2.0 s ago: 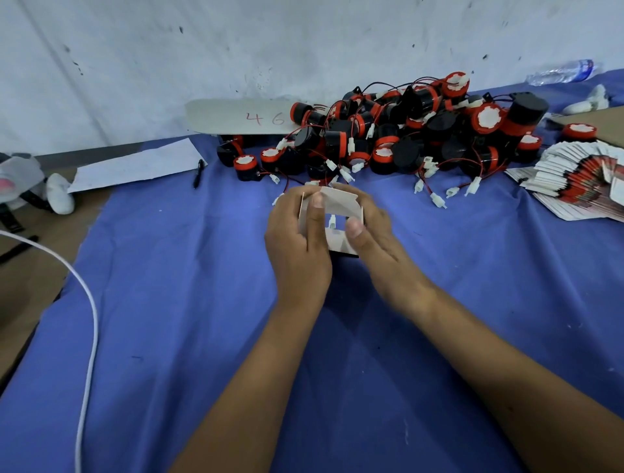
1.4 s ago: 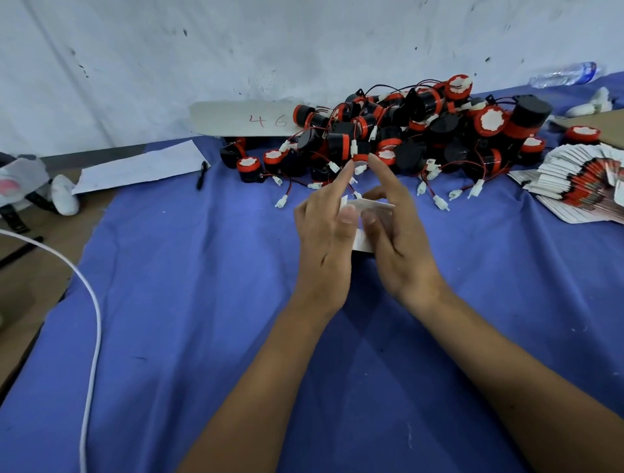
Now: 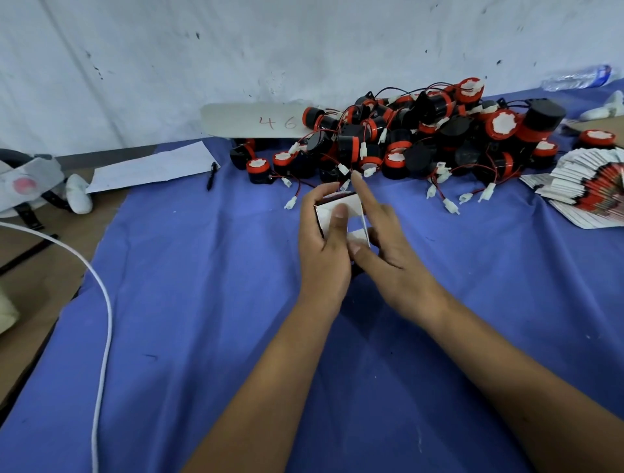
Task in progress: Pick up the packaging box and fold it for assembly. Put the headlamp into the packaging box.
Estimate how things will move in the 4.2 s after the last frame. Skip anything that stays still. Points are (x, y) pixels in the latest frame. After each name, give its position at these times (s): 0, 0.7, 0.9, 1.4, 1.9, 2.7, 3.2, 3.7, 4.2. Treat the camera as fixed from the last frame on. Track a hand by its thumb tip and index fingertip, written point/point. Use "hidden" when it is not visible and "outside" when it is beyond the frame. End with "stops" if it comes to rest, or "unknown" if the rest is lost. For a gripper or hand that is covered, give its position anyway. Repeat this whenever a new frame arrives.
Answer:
small red and white packaging box: (344, 224) (361, 225) (365, 230) (370, 229) (369, 229) (373, 226) (372, 228) (384, 211) (350, 222)
left hand: (339, 201)/(339, 186) (379, 233)/(347, 167) (366, 229)/(376, 184) (387, 255)/(360, 187) (385, 250)/(362, 192) (392, 261)/(363, 189) (391, 261)/(359, 191) (381, 270)/(359, 207) (331, 239)/(337, 220)
right hand: (351, 241)/(356, 182) (376, 209)/(369, 179) (376, 207)/(368, 180) (361, 223)/(371, 198) (368, 229)/(369, 205) (373, 230)/(378, 196) (378, 229)/(376, 201) (375, 243)/(369, 221) (371, 236)/(347, 229)

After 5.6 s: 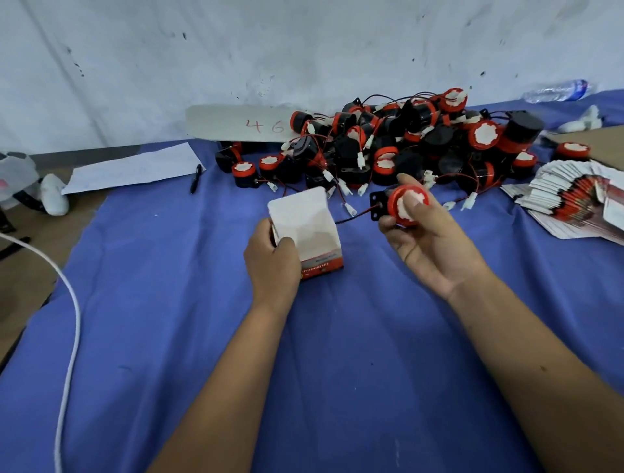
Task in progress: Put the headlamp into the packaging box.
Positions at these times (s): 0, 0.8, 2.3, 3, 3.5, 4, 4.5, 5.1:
small red and white packaging box: (308, 239) (314, 221) (323, 236) (329, 239) (324, 243) (335, 252) (343, 248) (343, 252)
red and black headlamp with wire: (406, 206) (270, 246) (325, 243) (323, 244) (331, 247) (340, 250) stops
left hand: (284, 245)/(291, 239) (305, 244)/(305, 223) (322, 238)/(325, 226) (330, 239)/(325, 223) (333, 254)/(332, 231) (329, 261)/(337, 234) (330, 236)/(339, 231) (338, 243)/(331, 233)
right hand: (410, 193)/(397, 182) (276, 258)/(275, 230) (340, 241)/(326, 243) (359, 223)/(365, 246) (322, 234)/(336, 225) (328, 236)/(343, 222) (356, 237)/(357, 234) (352, 208)/(344, 213)

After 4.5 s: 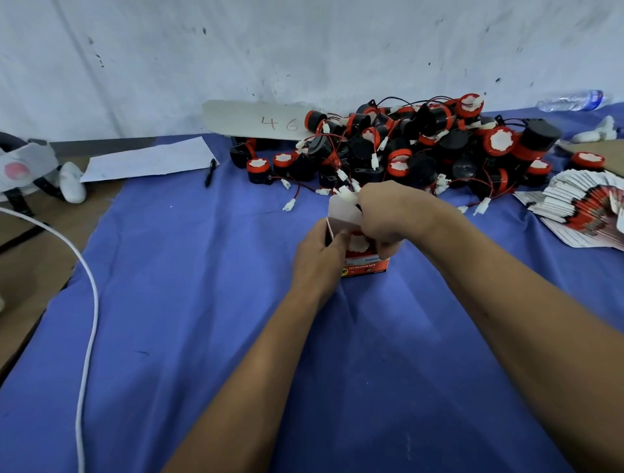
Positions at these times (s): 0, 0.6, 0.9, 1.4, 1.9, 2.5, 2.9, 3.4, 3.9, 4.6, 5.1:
small red and white packaging box: (357, 246) (356, 250) (348, 249) (349, 240) (356, 243) (357, 252) (351, 243) (349, 239) (354, 242) (357, 262) (360, 261)
left hand: (346, 234)/(353, 229) (351, 241)/(345, 231) (351, 243)/(345, 235) (354, 239)/(345, 230) (341, 246)/(347, 242) (357, 239)/(340, 229) (351, 248)/(337, 230) (349, 246)/(336, 235) (352, 249)/(340, 238) (353, 247)/(340, 234) (356, 241)/(345, 234)
right hand: (371, 236)/(372, 233) (368, 207)/(360, 211) (365, 216)/(354, 221) (367, 226)/(355, 228) (309, 225)/(340, 243) (349, 206)/(361, 222) (349, 220)/(361, 238) (346, 223)/(350, 239) (325, 219)/(346, 228) (319, 215)/(348, 220) (325, 212)/(348, 228)

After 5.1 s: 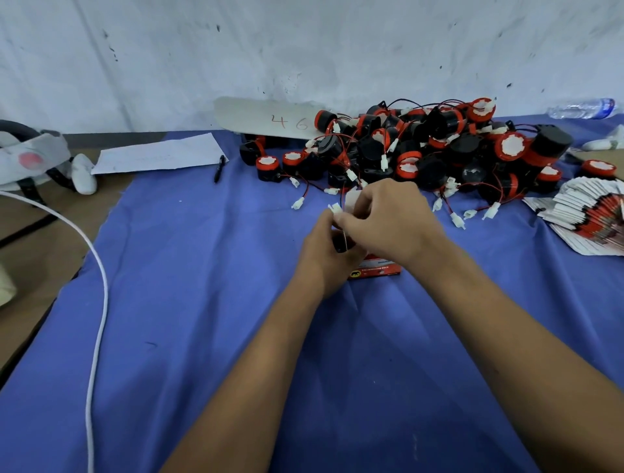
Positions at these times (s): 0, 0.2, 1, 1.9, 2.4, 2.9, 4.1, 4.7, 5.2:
small red and white packaging box: (369, 261) (356, 271) (363, 238) (371, 241) (374, 242) (373, 241) (373, 242) (378, 255) (388, 248)
left hand: (365, 241)/(354, 234) (365, 242)/(362, 224) (359, 249)/(346, 240) (371, 268)/(357, 241) (375, 268)/(364, 238) (369, 269)/(360, 239) (367, 269)/(358, 239) (369, 268)/(359, 239) (367, 266)/(353, 236)
right hand: (335, 211)/(358, 228) (314, 205)/(357, 221) (358, 214)/(362, 223) (353, 230)/(361, 236) (364, 245)/(354, 245) (370, 247)/(367, 250) (377, 244)/(384, 255) (368, 235)/(371, 232) (408, 217)/(410, 219)

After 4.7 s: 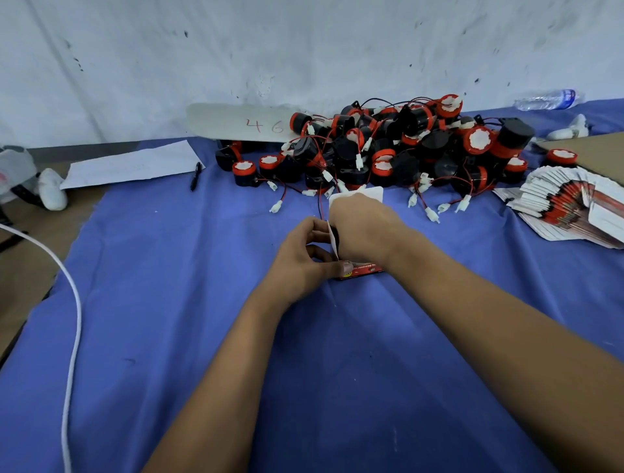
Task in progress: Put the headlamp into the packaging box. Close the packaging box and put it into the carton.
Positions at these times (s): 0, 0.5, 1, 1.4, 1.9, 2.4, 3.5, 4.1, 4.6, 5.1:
small red and white packaging box: (355, 254) (364, 247) (358, 244) (355, 239) (357, 240) (359, 231) (356, 243) (348, 249) (349, 257) (348, 259)
left hand: (347, 267)/(335, 239) (345, 266)/(329, 237) (362, 253)/(350, 225) (381, 257)/(360, 228) (378, 262)/(358, 230) (382, 259)/(358, 230) (347, 234)/(333, 214) (329, 240)/(333, 229) (328, 241)/(346, 229) (316, 250)/(341, 246)
right hand: (344, 235)/(346, 232) (381, 215)/(384, 216) (367, 225)/(368, 219) (369, 231)/(370, 225) (371, 227)/(366, 222) (374, 238)/(366, 223) (362, 224)/(366, 216) (360, 236)/(357, 216) (359, 242)/(348, 225) (352, 248)/(349, 238)

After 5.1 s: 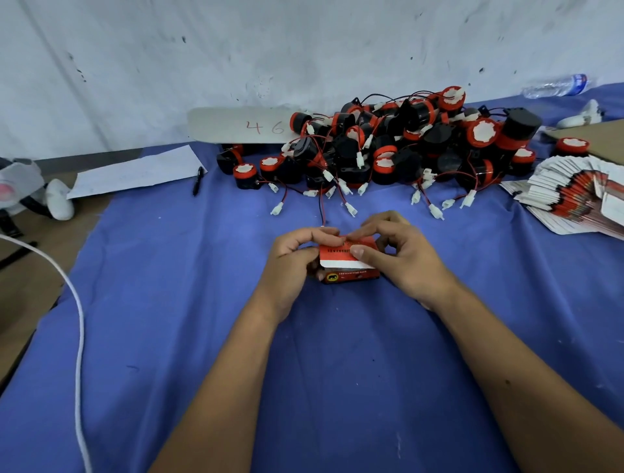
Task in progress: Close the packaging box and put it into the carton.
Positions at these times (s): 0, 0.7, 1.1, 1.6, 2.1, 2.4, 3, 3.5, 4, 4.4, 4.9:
small red and white packaging box: (349, 259) (349, 261) (349, 258) (346, 258) (346, 259) (348, 258) (341, 256) (342, 254) (339, 254) (342, 253) (372, 261)
left hand: (317, 252)/(341, 247) (346, 271)/(339, 248) (350, 281)/(336, 230) (346, 278)/(334, 224) (348, 278)/(336, 228) (338, 264)/(335, 238) (323, 251)/(329, 243) (325, 258)/(326, 249) (335, 263)/(335, 259) (337, 263)/(332, 259) (367, 262)/(362, 259)
right hand: (353, 249)/(349, 238) (347, 269)/(349, 248) (342, 264)/(336, 241) (344, 255)/(338, 236) (342, 256)/(337, 239) (342, 253)/(338, 238) (350, 252)/(346, 244) (348, 254)/(351, 249) (354, 261)/(344, 252) (353, 261)/(344, 249) (363, 272)/(378, 255)

